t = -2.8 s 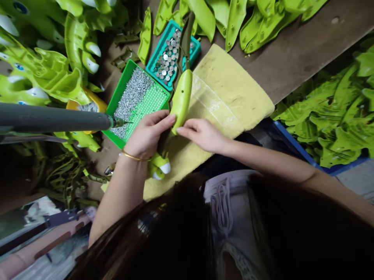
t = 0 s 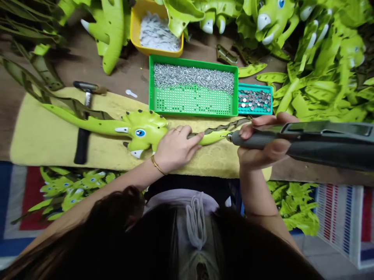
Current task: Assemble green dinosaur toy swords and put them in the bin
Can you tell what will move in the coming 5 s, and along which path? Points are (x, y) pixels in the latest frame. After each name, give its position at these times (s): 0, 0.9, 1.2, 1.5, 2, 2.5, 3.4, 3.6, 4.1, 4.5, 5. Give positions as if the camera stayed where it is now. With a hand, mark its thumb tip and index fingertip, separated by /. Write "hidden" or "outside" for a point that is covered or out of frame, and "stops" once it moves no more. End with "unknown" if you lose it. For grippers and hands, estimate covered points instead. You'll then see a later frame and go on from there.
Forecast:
green dinosaur toy sword: (147, 134) (155, 136) (154, 135) (154, 133) (155, 134) (154, 135) (155, 133) (156, 133) (154, 134) (155, 133) (167, 135)
gray electric screwdriver: (307, 142) (281, 81) (275, 80) (271, 139) (257, 157) (277, 78) (264, 123) (258, 126) (269, 72) (263, 76) (233, 165)
left hand: (200, 145)/(202, 134) (195, 143)/(202, 135) (194, 143)/(194, 136) (195, 143)/(192, 139) (194, 143)/(192, 139) (195, 143)/(193, 137) (195, 145)/(194, 139) (196, 144)/(194, 139) (131, 146)/(123, 140) (147, 146)/(142, 144) (158, 149)/(150, 146)
right hand: (287, 141)/(288, 114) (246, 86)/(254, 63) (248, 86)/(254, 60) (269, 152)/(267, 105) (223, 159)/(231, 120) (238, 89)/(247, 61) (222, 139)/(232, 100) (217, 137)/(225, 93) (231, 88)/(244, 48) (229, 89)/(248, 51) (198, 189)/(203, 117)

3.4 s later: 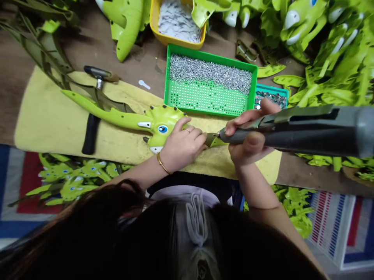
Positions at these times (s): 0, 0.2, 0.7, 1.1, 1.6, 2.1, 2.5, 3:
green dinosaur toy sword: (166, 128) (166, 128) (167, 129) (168, 129) (180, 132) (185, 133) stops
gray electric screwdriver: (301, 132) (293, 134) (299, 77) (293, 81) (276, 186) (282, 103) (285, 72) (264, 101)
left hand: (207, 144)/(205, 138) (207, 144)/(205, 138) (144, 140)/(136, 133) (161, 142)/(153, 139) (172, 146)/(161, 142) (175, 148)/(166, 144) (179, 146)/(169, 143) (179, 145)/(170, 143)
right hand: (254, 145)/(270, 105) (248, 141)/(264, 97) (258, 91)/(276, 50) (256, 91)/(282, 54) (244, 197)/(260, 124) unknown

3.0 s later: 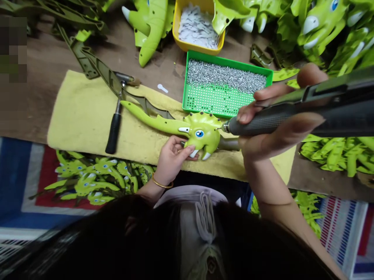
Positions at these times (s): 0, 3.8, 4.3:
green dinosaur toy sword: (203, 135) (202, 140) (210, 138)
gray electric screwdriver: (307, 111) hidden (276, 59)
left hand: (197, 146)/(187, 143) (202, 158)/(195, 146) (160, 118)/(152, 116)

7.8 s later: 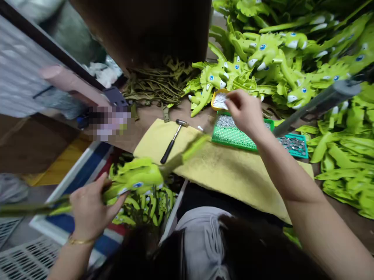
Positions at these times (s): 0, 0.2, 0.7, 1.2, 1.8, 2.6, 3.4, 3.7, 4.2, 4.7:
green dinosaur toy sword: (138, 178) (118, 193) (135, 182) (135, 177) (135, 175) (146, 152) (140, 175) (133, 184) (129, 186) (142, 200)
small black-handled hammer: (174, 140) (174, 140) (174, 140) (174, 140) (174, 140) (174, 140) (174, 140) (174, 140) (176, 140) (194, 144)
small white plastic piece: (200, 128) (200, 128) hidden hidden hidden (161, 151) hidden hidden hidden hidden
left hand: (132, 191)/(116, 172) (122, 208)/(98, 192) (138, 195)/(126, 182) (141, 191)/(132, 178) (142, 190)/(133, 178) (154, 162)/(162, 167) (147, 183)/(130, 172) (142, 193)/(116, 183) (126, 200)/(121, 190) (140, 213)/(127, 198)
right hand: (226, 109)/(221, 105) (204, 125)/(201, 124) (201, 128)/(201, 130) (201, 130)/(199, 128) (200, 132)/(201, 134) (157, 152)/(164, 152) (151, 129)/(164, 137) (151, 139)/(163, 147) (159, 158)/(166, 153) (196, 160)/(194, 147)

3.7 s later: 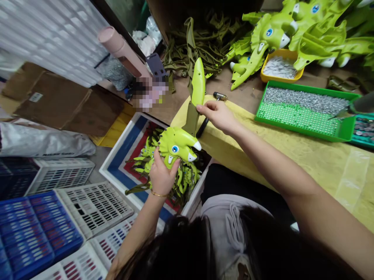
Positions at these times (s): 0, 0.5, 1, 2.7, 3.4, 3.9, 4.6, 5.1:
green dinosaur toy sword: (178, 145) (169, 151) (178, 165) (153, 161) (156, 154) hidden hidden hidden
small black-handled hammer: (209, 115) (211, 114) (233, 119) (253, 126) (225, 125) hidden hidden (217, 119)
green dinosaur half shell: hidden hidden hidden hidden hidden hidden (342, 259) outside
left hand: (179, 159)/(157, 146) (165, 163)/(160, 154) (175, 176)/(164, 162) (163, 168)/(149, 170) (176, 153)/(172, 149) unknown
right hand: (194, 104)/(205, 114) (195, 129)/(201, 126) (238, 134)/(236, 121) (251, 145)/(256, 128) (228, 149)/(229, 136) outside (365, 272)/(353, 263) outside

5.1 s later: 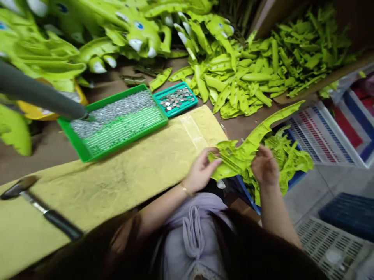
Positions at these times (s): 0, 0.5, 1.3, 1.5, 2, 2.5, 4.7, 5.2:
green dinosaur half shell: (241, 153) (145, 159) (156, 151) (152, 152) (150, 158) (152, 161) (158, 154) (160, 151)
left hand: (219, 161)/(216, 153) (129, 163)/(126, 154) (144, 152)/(141, 145) (142, 153)/(140, 145) (142, 154)/(140, 146) (143, 161)/(141, 152) unknown
right hand: (264, 154)/(259, 145) (190, 100)/(189, 100) (169, 109)/(169, 109) (166, 114)/(166, 114) (153, 149)/(149, 148) (150, 149)/(154, 133) (166, 149)/(167, 147) (171, 148)/(168, 146)

